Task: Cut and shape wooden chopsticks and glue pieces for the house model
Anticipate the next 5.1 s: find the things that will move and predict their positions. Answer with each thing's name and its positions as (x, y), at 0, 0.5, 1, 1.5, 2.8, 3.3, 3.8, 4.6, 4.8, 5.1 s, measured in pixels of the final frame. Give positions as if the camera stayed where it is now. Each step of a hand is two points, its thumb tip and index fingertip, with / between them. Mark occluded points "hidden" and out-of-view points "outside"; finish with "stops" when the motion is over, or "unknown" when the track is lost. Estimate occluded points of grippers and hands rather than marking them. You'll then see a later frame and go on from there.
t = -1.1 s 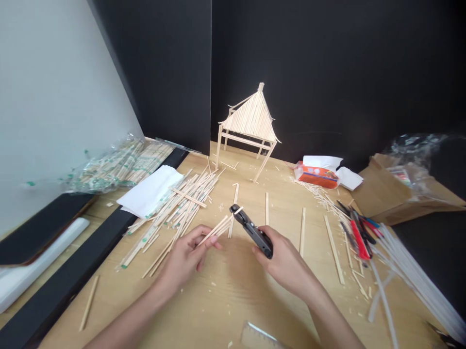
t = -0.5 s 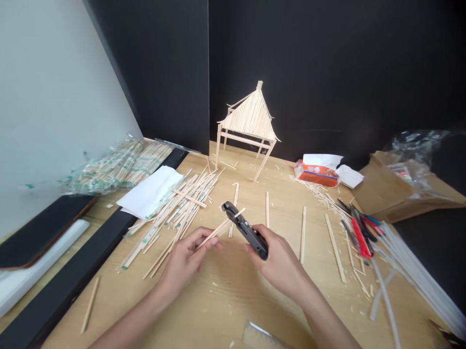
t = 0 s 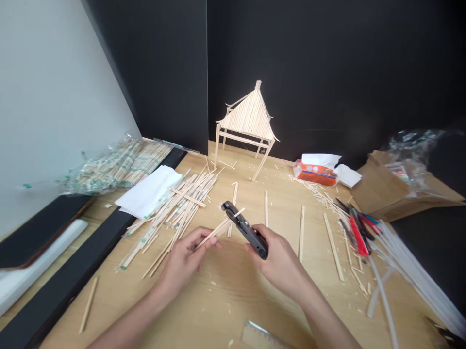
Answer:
black cutting shears: (245, 230) (245, 229) (245, 229) (223, 206) (247, 189) (255, 231) (249, 237) stops
wooden chopsticks: (216, 231) (215, 230) (215, 230) (196, 219) (217, 228) (218, 226) (220, 229) stops
left hand: (214, 239)/(215, 242) (214, 239)/(216, 241) (214, 239)/(216, 241) (202, 224)/(199, 226) (210, 236)/(214, 238) (206, 239)/(215, 220) (209, 243)/(218, 223) stops
right hand: (250, 244)/(247, 237) (253, 244)/(249, 236) (255, 244)/(249, 237) (237, 221)/(234, 220) (237, 208)/(240, 202) (261, 247)/(259, 236) (255, 256)/(248, 240) stops

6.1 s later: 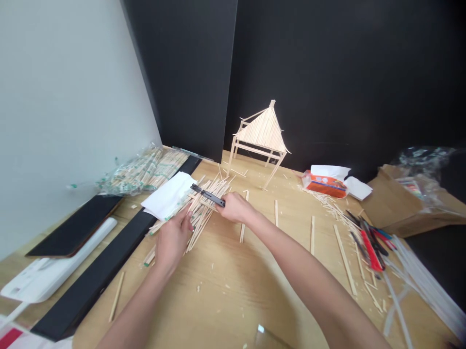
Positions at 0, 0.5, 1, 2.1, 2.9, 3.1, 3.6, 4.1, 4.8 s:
black cutting shears: (209, 196) (216, 194) (286, 286) (352, 325) (358, 335) stops
wooden chopsticks: (186, 211) (190, 213) (209, 241) (236, 261) (254, 283) (254, 288) (257, 287) (264, 283) (260, 283)
left hand: (191, 214)/(191, 205) (195, 214)/(198, 216) (220, 228)/(222, 226) (246, 259)/(249, 252) (262, 287)/(268, 286) (261, 290)/(268, 291) (260, 293)/(262, 307) (260, 290)/(272, 291) (265, 296)/(269, 301)
right hand: (216, 206)/(222, 209) (220, 205)/(228, 205) (296, 301)/(292, 270) (351, 341)/(360, 309) (282, 261)/(278, 248) (279, 262)/(276, 252) (273, 270)/(273, 251) (262, 288)/(257, 278) (263, 272)/(264, 274)

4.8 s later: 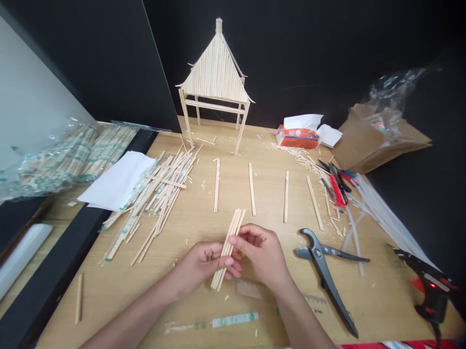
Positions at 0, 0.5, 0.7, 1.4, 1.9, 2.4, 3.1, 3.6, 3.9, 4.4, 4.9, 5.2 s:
black cutting shears: (322, 264) (322, 264) (322, 264) (322, 264) (322, 264) (322, 261) (332, 263) stops
red utility knife: (337, 191) (337, 191) (337, 191) (337, 191) (337, 191) (337, 191) (337, 191) (340, 194) (350, 175) (245, 245) (238, 247) (240, 248)
wooden chopsticks: (229, 248) (238, 243) (236, 244) (226, 279) (206, 235) (212, 244) (219, 255) (202, 256) (199, 258) (203, 236) (210, 239) (211, 238)
wooden chopsticks: hidden (193, 203) (185, 210) stops
left hand: (235, 258)/(241, 260) (191, 218)/(195, 211) (182, 219)/(185, 206) (224, 272)/(233, 264) (211, 238)/(213, 241) (219, 239)/(219, 239) (228, 243)/(230, 236) (214, 231)/(224, 223) (211, 225)/(216, 227) (213, 231)/(215, 231) (219, 238)/(221, 242) (220, 239)/(223, 243)
right hand: (229, 238)/(233, 239) (242, 229)/(244, 231) (238, 232)/(241, 233) (227, 238)/(226, 244) (265, 270)/(260, 273) (317, 279)/(331, 247) (338, 227)/(343, 212) (331, 190)/(337, 189) (344, 181)/(345, 185) (241, 249)/(240, 255) (233, 244)/(239, 263) (235, 242)/(242, 262)

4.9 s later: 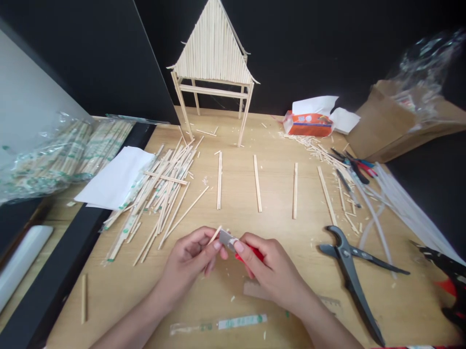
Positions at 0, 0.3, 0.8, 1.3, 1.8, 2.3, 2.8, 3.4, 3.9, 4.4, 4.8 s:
red utility knife: (244, 248) (246, 248) (248, 251) (249, 252) (248, 254) (247, 255) (248, 256) (260, 246) (268, 249) (247, 250) (241, 252)
wooden chopsticks: (212, 240) (213, 240) (218, 249) (215, 250) (211, 252) (217, 249) (205, 253) (226, 247) (219, 262) (218, 242) (218, 247)
left hand: (222, 240)/(225, 244) (223, 241)/(227, 244) (229, 255)/(237, 248) (224, 253)/(230, 257) (223, 254)/(227, 254) (224, 251)/(231, 263) (223, 251)/(220, 263) (231, 251)/(233, 222) (214, 231)/(221, 217) (224, 245)/(230, 230) (226, 250)/(237, 238)
right hand: (238, 246)/(245, 266) (239, 244)/(248, 264) (237, 248)/(246, 269) (235, 249)/(247, 271) (235, 251)/(244, 272) (234, 250)/(244, 275) (233, 252)/(242, 274) (234, 242)/(236, 241) (243, 235)/(243, 240) (244, 239)/(243, 256) (237, 246)/(240, 265)

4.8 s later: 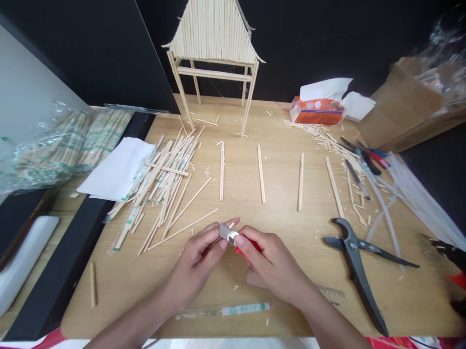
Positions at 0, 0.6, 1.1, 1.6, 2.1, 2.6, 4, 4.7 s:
left hand: (229, 241)/(240, 230) (230, 242)/(240, 241) (230, 240)/(234, 245) (231, 241)/(235, 248) (230, 242)/(233, 247) (230, 240)/(230, 247) (228, 241)/(227, 251) (231, 239)/(239, 238)

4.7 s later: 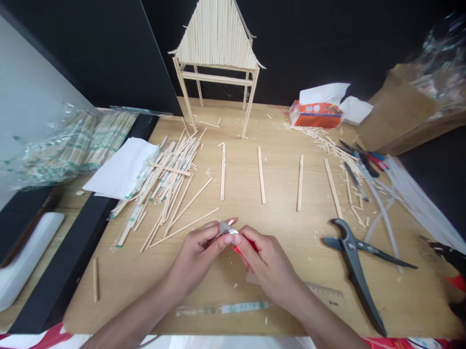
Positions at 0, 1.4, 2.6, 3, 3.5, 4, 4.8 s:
left hand: (232, 236)/(239, 236) (230, 236)/(228, 245) (233, 239)/(236, 244) (232, 236)/(230, 244) (233, 239)/(235, 243) (232, 238)/(237, 245) (228, 238)/(226, 248)

